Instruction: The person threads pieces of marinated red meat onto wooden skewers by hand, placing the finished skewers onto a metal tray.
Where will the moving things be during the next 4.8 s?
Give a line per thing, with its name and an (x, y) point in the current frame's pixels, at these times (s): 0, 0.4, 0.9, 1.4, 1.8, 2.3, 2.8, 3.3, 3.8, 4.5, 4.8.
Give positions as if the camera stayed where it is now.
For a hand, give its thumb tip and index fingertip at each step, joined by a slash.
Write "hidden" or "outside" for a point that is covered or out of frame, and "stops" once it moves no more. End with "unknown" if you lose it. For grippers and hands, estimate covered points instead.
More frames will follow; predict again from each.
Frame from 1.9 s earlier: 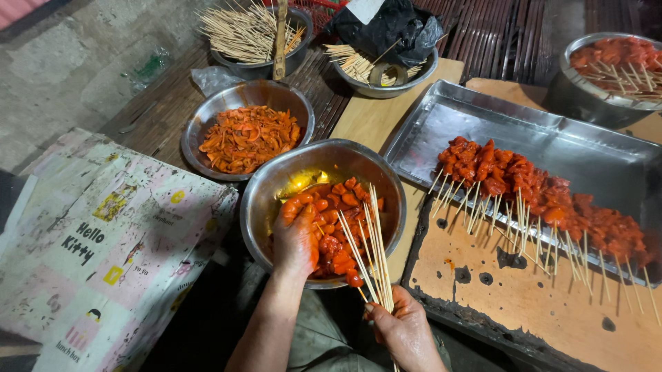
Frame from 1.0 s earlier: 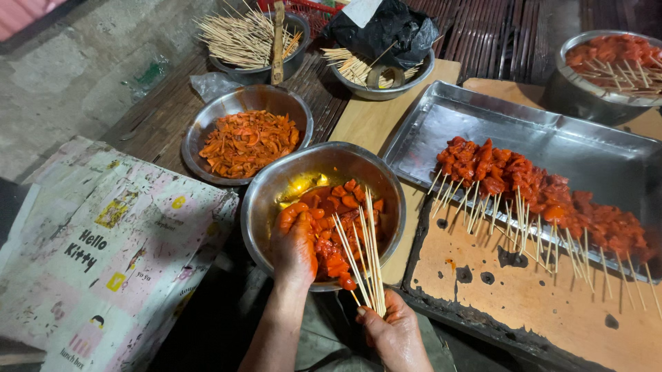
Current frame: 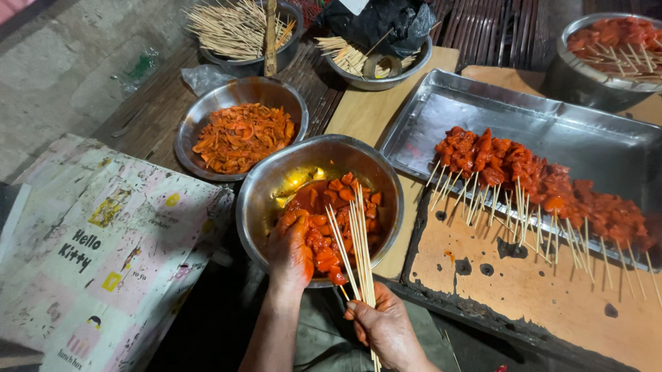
bunch of bare wooden skewers: (363, 260) (369, 254) (382, 247) (599, 168) (574, 200) (481, 258) (444, 252) (417, 255) (391, 260) (384, 257) (371, 240)
wooden skewer with red meat: (330, 262) (335, 258) (351, 242) (566, 148) (548, 178) hidden hidden hidden hidden hidden hidden
left hand: (302, 218)/(305, 203) (308, 215)/(310, 203) (329, 201)/(337, 189) (308, 221)/(303, 208) (283, 216)/(284, 199) (306, 247)/(303, 236) (374, 213)/(375, 208) (314, 217)/(321, 204) (320, 212)/(324, 200) (317, 215)/(318, 204) (317, 218)/(319, 203)
right hand: (352, 305)/(355, 299) (358, 299)/(360, 293) (380, 292)/(376, 283) (561, 207)/(567, 208) (547, 239)/(552, 245) (472, 300)/(467, 293) (438, 292)/(431, 299) (406, 294)/(403, 291) (390, 304)/(386, 307) (381, 305)/(380, 309) (364, 286)/(360, 288)

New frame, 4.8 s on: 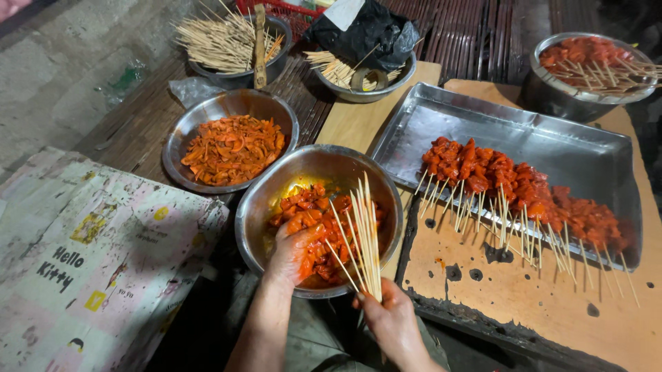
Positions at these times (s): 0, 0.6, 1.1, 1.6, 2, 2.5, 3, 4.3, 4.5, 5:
bunch of bare wooden skewers: (369, 248) (377, 237) (362, 235) (370, 248) (367, 249) (351, 219) (365, 242) (353, 230) (392, 223) (394, 229)
wooden skewer with red meat: (344, 269) (342, 239) (337, 237) (343, 259) (341, 262) (322, 228) (330, 245) (333, 249) (361, 235) (366, 237)
left hand: (317, 226)/(318, 211) (309, 218)/(313, 212) (336, 234)/(338, 228) (309, 210)/(315, 206) (303, 208)/(316, 204) (322, 225)/(329, 226) (294, 211)/(293, 202) (321, 227)/(320, 220) (329, 218)/(325, 201) (367, 228)/(373, 218)
right hand: (364, 294)/(360, 296) (371, 277)/(369, 280) (360, 279)/(358, 274) (367, 292)/(363, 289) (366, 297)/(362, 294) (346, 260)/(344, 262) (366, 290)/(363, 293) (351, 278)/(348, 271) (384, 271)/(380, 264) (385, 270)/(382, 267)

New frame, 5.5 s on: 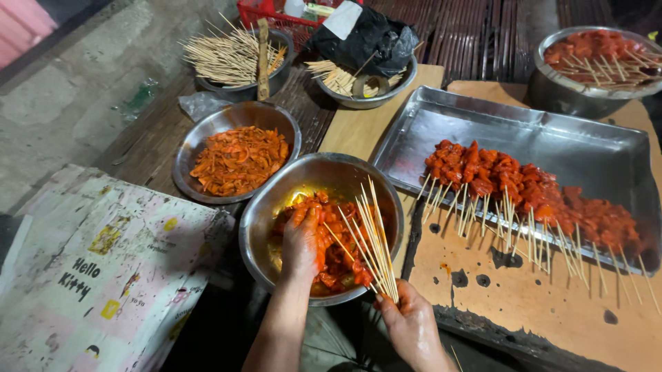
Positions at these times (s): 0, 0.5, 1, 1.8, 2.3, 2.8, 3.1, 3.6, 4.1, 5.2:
bunch of bare wooden skewers: (380, 251) (368, 249) (428, 221) (403, 238) (384, 247) (379, 249) (375, 247) (373, 236) (441, 221) (393, 251)
wooden skewer with red meat: (353, 261) (347, 267) (393, 225) (372, 243) (357, 258) (352, 261) (349, 261) (345, 247) (407, 225) (363, 257)
left hand: (313, 207)/(318, 199) (313, 212)/(322, 207) (342, 224)/(347, 213) (332, 205)/(338, 198) (314, 206)/(323, 197) (317, 213)/(328, 205) (312, 218)/(322, 208) (297, 218)/(303, 228) (348, 247)/(355, 238) (313, 199)/(322, 192)
right hand: (382, 299)/(380, 290) (371, 299)/(367, 289) (415, 268)/(410, 266) (402, 287)/(399, 281) (387, 295)/(383, 289) (381, 296)/(377, 292) (376, 295)/(372, 290) (370, 283)/(366, 278) (427, 266)/(425, 271) (394, 298)/(389, 292)

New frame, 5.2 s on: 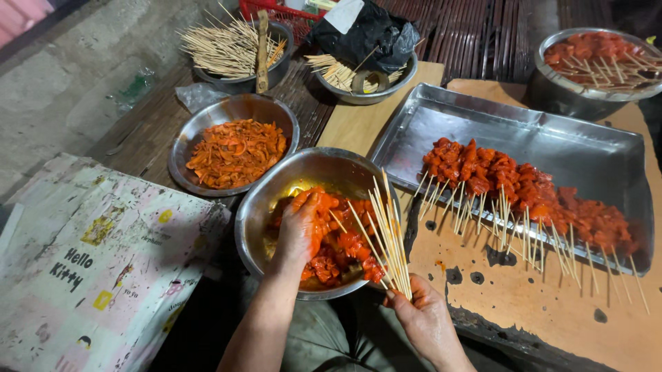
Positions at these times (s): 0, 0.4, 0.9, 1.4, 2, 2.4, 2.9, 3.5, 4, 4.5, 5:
bunch of bare wooden skewers: (392, 248) (387, 249) (380, 254) (379, 252) (379, 249) (377, 252) (370, 258) (357, 261) (352, 254) (370, 244) (371, 248)
wooden skewer with red meat: (361, 253) (357, 258) (353, 261) (349, 261) (351, 259) (347, 260) (340, 268) (329, 270) (324, 266) (335, 251) (341, 255)
left hand: (312, 194)/(322, 187) (314, 199)/(321, 191) (317, 216)/(322, 207) (302, 206)/(309, 198) (313, 218)/(320, 210) (316, 216)/(323, 207) (300, 207)/(305, 199) (296, 210)/(301, 200) (295, 213)/(300, 203) (272, 216)/(285, 206) (315, 219)/(320, 204)
right hand: (392, 295)/(386, 289) (386, 295)/(382, 291) (389, 300)/(386, 292) (385, 300)/(381, 292) (388, 298)/(385, 289) (388, 299)/(385, 291) (369, 308)/(366, 298) (349, 306)/(348, 299) (345, 300)/(343, 294) (361, 291)/(359, 286) (365, 291)/(362, 285)

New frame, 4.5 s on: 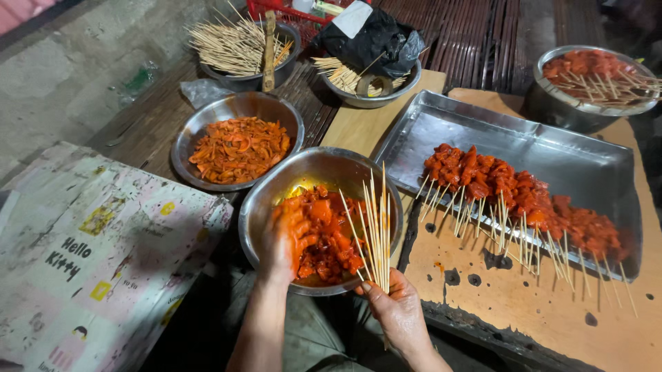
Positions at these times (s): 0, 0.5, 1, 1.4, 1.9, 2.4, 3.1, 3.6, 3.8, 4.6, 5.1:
bunch of bare wooden skewers: (379, 240) (379, 244) (515, 199) (547, 202) (482, 247) (407, 260) (387, 261) (383, 259) (383, 265) (377, 247) (399, 231)
wooden skewer with red meat: (342, 245) (348, 249) (478, 182) (495, 181) hidden hidden hidden hidden hidden hidden hidden
wooden skewer with red meat: hidden hidden hidden hidden hidden hidden (361, 264) (361, 266) (363, 268) (352, 251) (374, 235)
left hand: (283, 207)/(294, 199) (326, 211)/(330, 198) (328, 215)/(327, 204) (299, 213)/(301, 203) (302, 218)/(302, 215) (343, 218)/(345, 210) (328, 214)/(331, 204) (332, 223)/(332, 209) (328, 217)/(330, 203) (347, 230)/(350, 224) (303, 199)/(306, 193)
right hand: (367, 284)/(365, 280) (371, 285)/(368, 280) (489, 238)/(483, 239) (528, 229)/(534, 233) (474, 292)/(468, 281) (406, 307)/(396, 301) (389, 308)/(385, 311) (389, 306)/(386, 311) (389, 311)/(387, 313) (372, 291)/(370, 293) (391, 272)/(387, 277)

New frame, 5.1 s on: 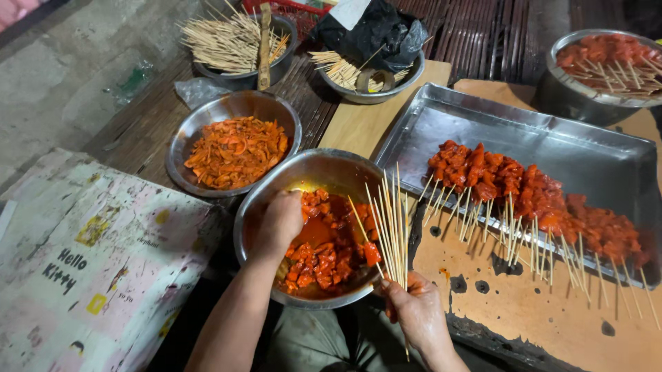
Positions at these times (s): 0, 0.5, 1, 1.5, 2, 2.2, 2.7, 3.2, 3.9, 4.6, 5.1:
bunch of bare wooden skewers: (394, 238) (403, 246) (388, 252) (373, 259) (363, 254) (359, 245) (427, 224) (410, 232) (369, 251) (400, 236) (435, 228)
wooden skewer with red meat: (368, 243) (379, 250) (362, 262) (350, 269) (341, 269) (333, 256) (395, 224) (381, 237) (344, 263) (369, 237) (402, 225)
left hand: (296, 204)/(298, 198) (315, 235)/(319, 230) (329, 206)/(336, 198) (316, 203)/(326, 193) (318, 213)/(323, 198) (322, 216)/(329, 227) (310, 212)/(311, 209) (333, 212)/(337, 203) (311, 203)/(322, 193) (309, 213)/(309, 208) (320, 231)/(323, 228)
right hand: (387, 281)/(383, 286) (398, 287)/(395, 289) (383, 301)/(381, 304) (373, 307)/(370, 308) (357, 303)/(355, 300) (353, 294)/(348, 290) (414, 272)/(408, 276) (400, 279)/(397, 282) (368, 302)/(364, 304) (395, 291)/(389, 287) (426, 274)/(420, 273)

